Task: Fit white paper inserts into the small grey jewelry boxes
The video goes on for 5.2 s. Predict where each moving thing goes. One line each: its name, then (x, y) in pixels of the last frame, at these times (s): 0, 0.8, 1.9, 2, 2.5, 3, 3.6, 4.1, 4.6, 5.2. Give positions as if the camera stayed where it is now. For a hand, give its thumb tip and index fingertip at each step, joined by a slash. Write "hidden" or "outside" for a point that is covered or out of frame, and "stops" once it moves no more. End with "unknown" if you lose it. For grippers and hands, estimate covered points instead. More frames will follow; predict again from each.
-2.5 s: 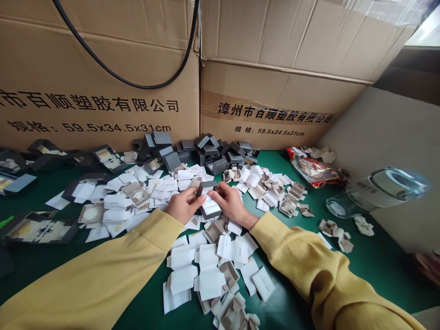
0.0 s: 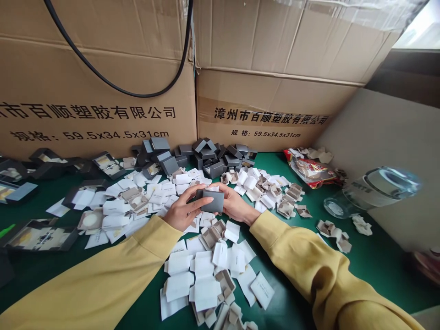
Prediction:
small grey hinged jewelry box: (159, 148) hidden (144, 139) (155, 146) (236, 326) (186, 188) (174, 188) (184, 201) (186, 200) (192, 198)
white folded paper insert: hidden hidden hidden hidden hidden hidden hidden hidden (220, 220) (229, 176)
bunch of white paper inserts: (207, 276) (207, 276) (207, 276) (207, 276) (211, 271) (210, 250) stops
left hand: (201, 207)/(213, 199) (188, 147)/(188, 134) (148, 141)/(142, 130) (160, 149)/(155, 139) outside/(258, 314) (173, 176)/(197, 177) (165, 179)/(187, 181) (175, 193)/(187, 194) (176, 194)/(195, 190) (184, 188)/(203, 189)
right hand: (210, 201)/(208, 190) (219, 193)/(213, 194) (208, 206)/(218, 215) (208, 204)/(218, 215) (222, 188)/(223, 204) (225, 185)/(223, 199) (212, 202)/(210, 205) (214, 202)/(214, 203) (227, 231)/(224, 225) (230, 183)/(232, 185)

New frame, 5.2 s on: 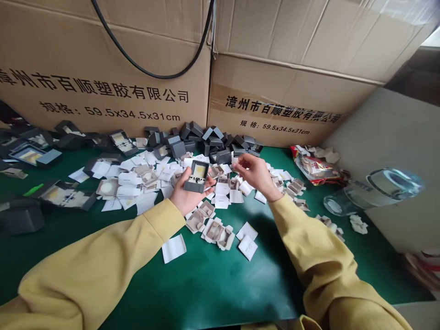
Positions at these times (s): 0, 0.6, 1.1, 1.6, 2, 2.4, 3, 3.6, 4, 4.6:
small grey hinged jewelry box: (197, 177) (211, 187) (210, 187) (209, 185) (210, 184) (209, 185) (210, 186) (210, 188) (205, 182) (201, 177)
white folded paper insert: (234, 161) (211, 183) (211, 186) (208, 187) (207, 186) (207, 187) (208, 189) (204, 187) (202, 185) (200, 180)
left hand: (190, 168)/(208, 170) (208, 179)/(211, 171) (209, 180)/(214, 172) (209, 179)/(213, 169) (203, 175)/(210, 169) (204, 176)/(211, 170) (206, 177)/(212, 171) (208, 177)/(214, 174) (198, 172)/(209, 171) (195, 168)/(209, 166)
right hand: (234, 167)/(235, 170) (214, 191)/(212, 190) (215, 194)/(213, 194) (215, 194)/(209, 194) (220, 186)/(211, 180) (215, 190)/(208, 183) (211, 189)/(208, 183) (208, 191)/(207, 182) (219, 184)/(212, 180) (222, 172)/(224, 181)

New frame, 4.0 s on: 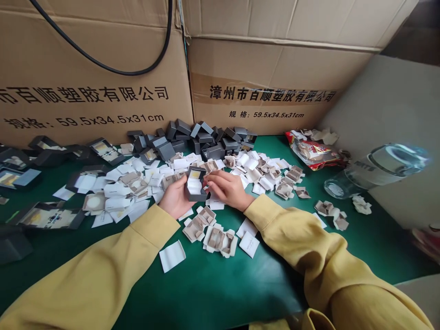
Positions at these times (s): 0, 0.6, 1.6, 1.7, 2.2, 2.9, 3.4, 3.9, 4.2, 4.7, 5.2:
small grey hinged jewelry box: (197, 184) (191, 180) (181, 184) (182, 183) (185, 184) (191, 187) (190, 185) (196, 187) (198, 187) (203, 190) (206, 191)
white folded paper insert: (195, 187) (190, 183) (182, 188) (183, 187) (185, 187) (191, 190) (190, 188) (194, 190) (196, 190) (201, 193) (203, 194)
white paper lid liner: hidden hidden (204, 190) (203, 190) (211, 179) (214, 179) (215, 178) (214, 178) (215, 177) (206, 184) (207, 184)
left hand: (188, 174)/(200, 171) (183, 171)/(198, 166) (178, 175)/(190, 172) (178, 175)/(191, 171) (178, 176)/(191, 172) (183, 179)/(196, 173) (183, 177)/(196, 173) (186, 177)/(200, 174) (188, 177)/(202, 174) (196, 178)/(203, 171) (197, 179)/(203, 174)
right hand: (211, 184)/(204, 180) (214, 171)/(218, 180) (202, 193)/(206, 188) (204, 193)/(208, 189) (217, 183)/(217, 184) (219, 180)/(219, 162) (217, 180)/(213, 177) (219, 179)/(215, 176) (220, 180)/(220, 178) (215, 185)/(212, 186) (215, 185)/(211, 187)

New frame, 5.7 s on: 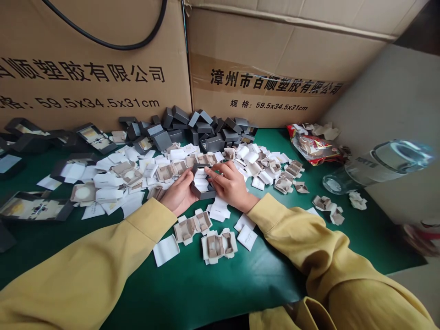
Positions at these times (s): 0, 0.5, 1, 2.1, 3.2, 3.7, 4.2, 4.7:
small grey hinged jewelry box: (203, 182) (204, 182) (202, 181) (189, 177) (195, 191) (193, 194) (185, 184) (189, 188)
white folded paper insert: (201, 185) (202, 186) (201, 186) hidden (195, 199) (190, 203) (185, 193) (188, 196)
white paper lid liner: (201, 174) (202, 174) (200, 174) (186, 170) (197, 188) (196, 191) (188, 179) (193, 183)
white folded paper insert: hidden hidden hidden hidden (219, 173) (216, 179) (210, 168) (212, 173)
left hand: (196, 171)/(202, 166) (195, 170)/(203, 166) (196, 171)/(202, 164) (197, 175)/(198, 164) (194, 178)/(209, 171) (195, 180)/(212, 176) (184, 170)/(200, 165) (191, 175)/(207, 170)
right hand: (211, 180)/(202, 170) (211, 181)/(201, 170) (212, 183)/(199, 170) (227, 167)/(219, 164) (224, 170)/(227, 177) (219, 177)/(219, 174) (217, 180)/(214, 162) (217, 181)/(213, 165)

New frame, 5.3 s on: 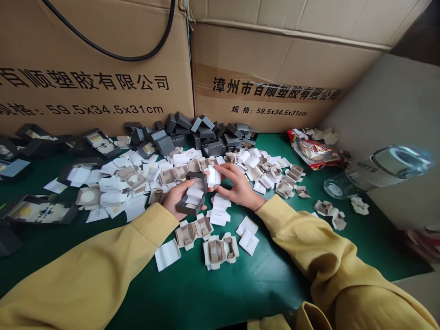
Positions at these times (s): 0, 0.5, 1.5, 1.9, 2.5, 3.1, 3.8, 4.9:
small grey hinged jewelry box: (193, 193) (194, 188) (203, 182) (202, 182) (201, 180) (199, 180) (203, 182) (204, 184)
white folded paper insert: (213, 177) (216, 174) (211, 176) (209, 181) (205, 186) (201, 184) (206, 186) (206, 189)
left hand: (195, 180)/(209, 174) (194, 177)/(206, 172) (200, 182)/(196, 166) (200, 181)/(200, 167) (200, 180)/(198, 167) (198, 179)/(198, 167) (201, 181)/(202, 168) (202, 180)/(205, 168)
right hand: (217, 186)/(212, 167) (217, 181)/(216, 167) (211, 188)/(209, 173) (209, 192)/(206, 178) (207, 197)/(204, 183) (208, 200)/(202, 193) (205, 191)/(205, 182) (208, 194)/(205, 190)

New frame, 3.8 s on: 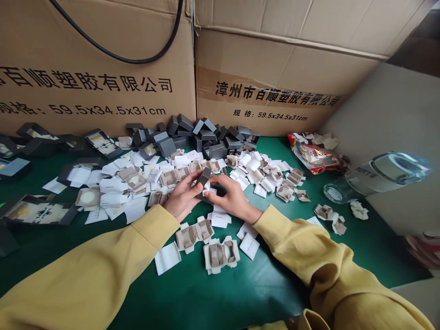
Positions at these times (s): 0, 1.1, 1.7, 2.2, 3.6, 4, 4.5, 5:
right hand: (207, 193)/(207, 185) (210, 196)/(207, 193) (208, 198)/(207, 194) (207, 192)/(208, 185) (208, 192)/(205, 188) (207, 194)/(202, 189) (204, 200)/(202, 190) (202, 201)/(201, 191)

